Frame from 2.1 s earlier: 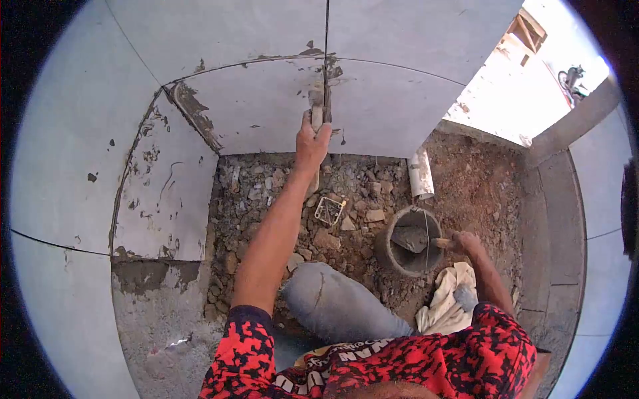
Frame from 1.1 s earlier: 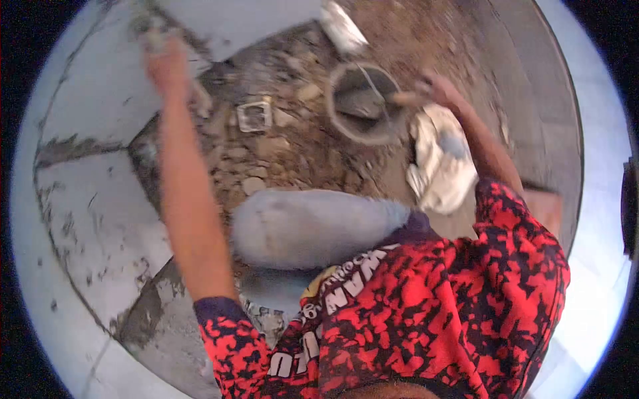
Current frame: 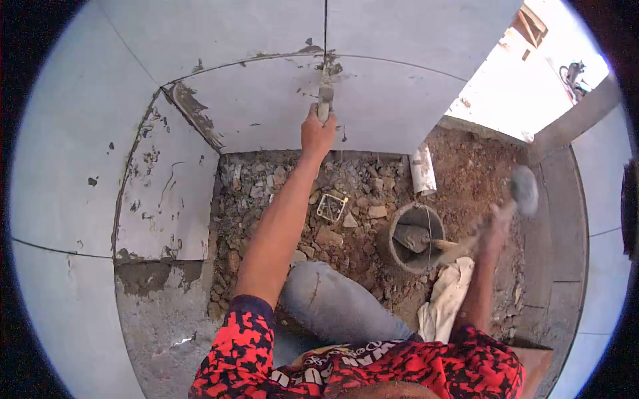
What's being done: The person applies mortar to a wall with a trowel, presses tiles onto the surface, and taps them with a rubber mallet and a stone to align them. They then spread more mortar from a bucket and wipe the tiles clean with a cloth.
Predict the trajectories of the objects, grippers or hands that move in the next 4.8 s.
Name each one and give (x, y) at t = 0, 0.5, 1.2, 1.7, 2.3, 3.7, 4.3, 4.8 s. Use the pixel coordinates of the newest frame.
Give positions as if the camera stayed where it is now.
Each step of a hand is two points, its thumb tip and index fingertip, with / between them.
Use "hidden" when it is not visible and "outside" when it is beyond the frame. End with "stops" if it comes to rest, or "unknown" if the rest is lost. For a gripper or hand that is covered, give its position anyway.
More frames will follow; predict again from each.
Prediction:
small metal hammer with wooden handle: (323, 119) (322, 115) (323, 114) (322, 113) (322, 114) (326, 147) (323, 141) (323, 140)
gray rubber mallet with wooden handle: (502, 214) (434, 120) (415, 109) (412, 106) (412, 106) (429, 134) (411, 132) (398, 125)
left hand: (333, 115)/(322, 109) (329, 114)/(314, 104) (333, 118)/(317, 106) (333, 117)/(318, 106) (334, 117)/(314, 104) (335, 149)/(319, 140) (330, 143)/(313, 133) (330, 143)/(315, 134)
right hand: (495, 206)/(495, 205) (429, 110)/(429, 106) (414, 101)/(413, 97) (412, 99)/(409, 96) (416, 101)/(412, 97) (430, 128)/(426, 123) (414, 124)/(411, 122) (399, 116)/(393, 113)

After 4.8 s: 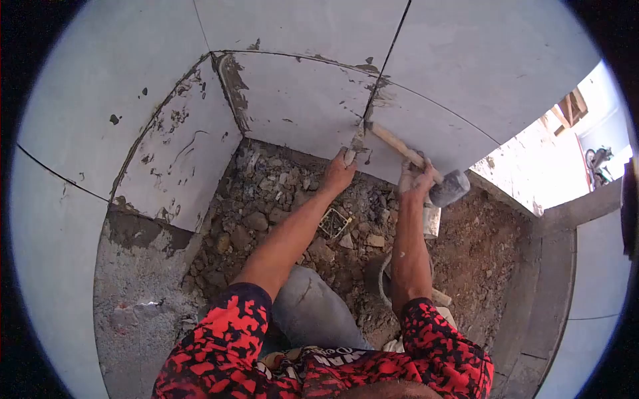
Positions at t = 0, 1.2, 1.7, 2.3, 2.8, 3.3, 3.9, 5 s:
small metal hammer with wooden handle: (348, 158) (343, 158) (303, 208) (243, 281) (241, 299) (253, 316) (250, 322) (245, 325)
gray rubber mallet with wooden handle: (424, 167) (428, 176) (465, 240) (417, 223) (379, 255) (331, 277) (295, 240) (326, 272)
left hand: (355, 162)/(343, 149) (355, 163)/(341, 148) (316, 211)/(306, 198) (250, 273)/(245, 273) (243, 283)/(244, 282) (249, 300)/(248, 303) (242, 301)/(231, 296) (132, 230)/(120, 201)
right hand: (427, 158)/(422, 153) (439, 174)/(430, 167) (477, 231)/(472, 228) (422, 219)/(416, 208) (369, 251)/(374, 241) (325, 275)/(331, 249) (323, 235)/(301, 205) (356, 272)/(342, 248)

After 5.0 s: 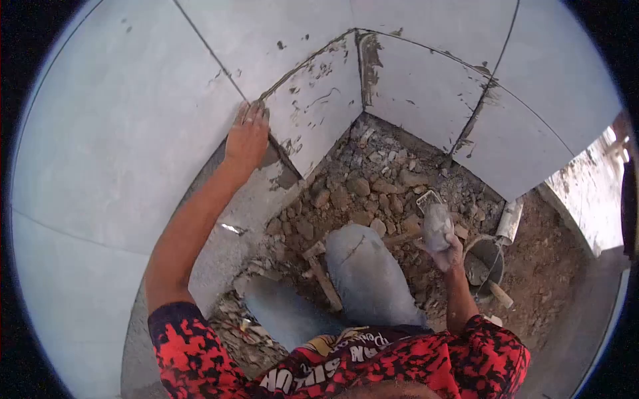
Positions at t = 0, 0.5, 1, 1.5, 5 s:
gray rubber mallet with wooden handle: (424, 232) (437, 253) (435, 251) (424, 116) (385, 150)
left hand: (265, 139)/(264, 109) (254, 135)/(264, 116) (211, 118)/(224, 89) (106, 105)/(105, 73) (116, 102)/(106, 75)
right hand: (452, 235)/(441, 217) (445, 250)/(458, 234) (445, 244)/(457, 234) (461, 127)/(451, 121) (418, 151)/(405, 147)

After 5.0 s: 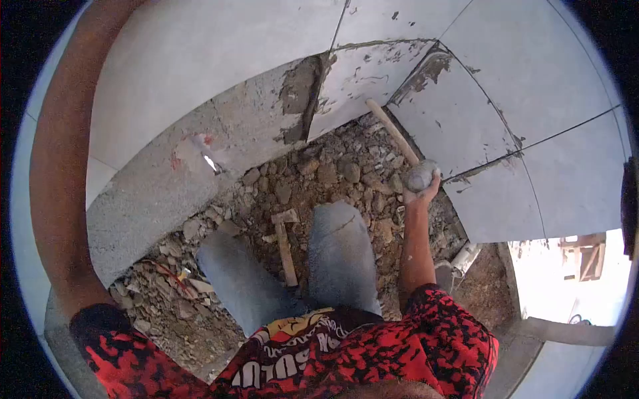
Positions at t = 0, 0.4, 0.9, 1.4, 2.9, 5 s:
gray rubber mallet with wooden handle: (408, 156) (414, 159) (420, 134) (420, 135) (394, 166) (379, 171)
right hand: (437, 172)/(427, 162) (441, 174)/(432, 163) (447, 155)/(438, 145) (449, 157)/(440, 147) (416, 177)/(408, 169) (405, 181)/(396, 175)

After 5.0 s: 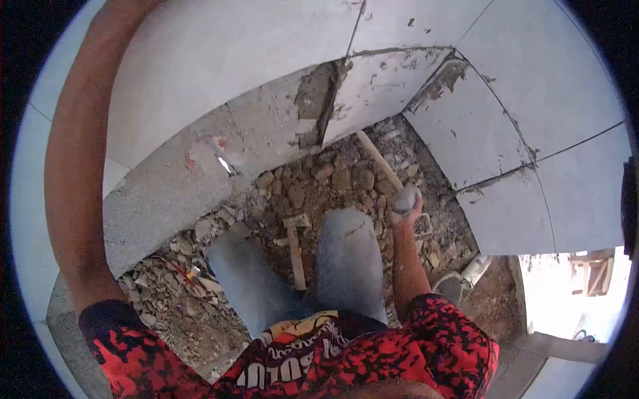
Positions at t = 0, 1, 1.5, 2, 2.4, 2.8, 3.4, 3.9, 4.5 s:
gray rubber mallet with wooden handle: (393, 180) (418, 161) (431, 150) (448, 147) (442, 140) (453, 144) (451, 131) (428, 160) (430, 153)
right hand: (419, 190)/(410, 184) (443, 182)/(436, 171) (463, 175)/(453, 164) (474, 169)/(466, 158) (466, 162)/(457, 150) (473, 165)/(464, 155) (473, 153)/(464, 144) (448, 175)/(439, 166) (450, 171)/(443, 164)

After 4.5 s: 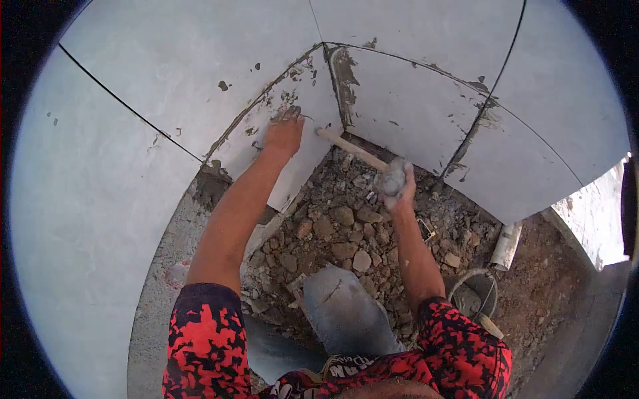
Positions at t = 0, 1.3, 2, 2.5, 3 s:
gray rubber mallet with wooden handle: (375, 164) (368, 180) (396, 282) (408, 275) (424, 285)
left hand: (297, 129)/(299, 115) (295, 127)/(297, 116) (298, 130)/(304, 118) (281, 220)/(280, 198) (144, 289)/(141, 279)
right hand: (408, 168)/(396, 166) (397, 180)/(384, 174) (409, 277)/(402, 274) (426, 284)/(411, 280) (410, 286)/(419, 282)

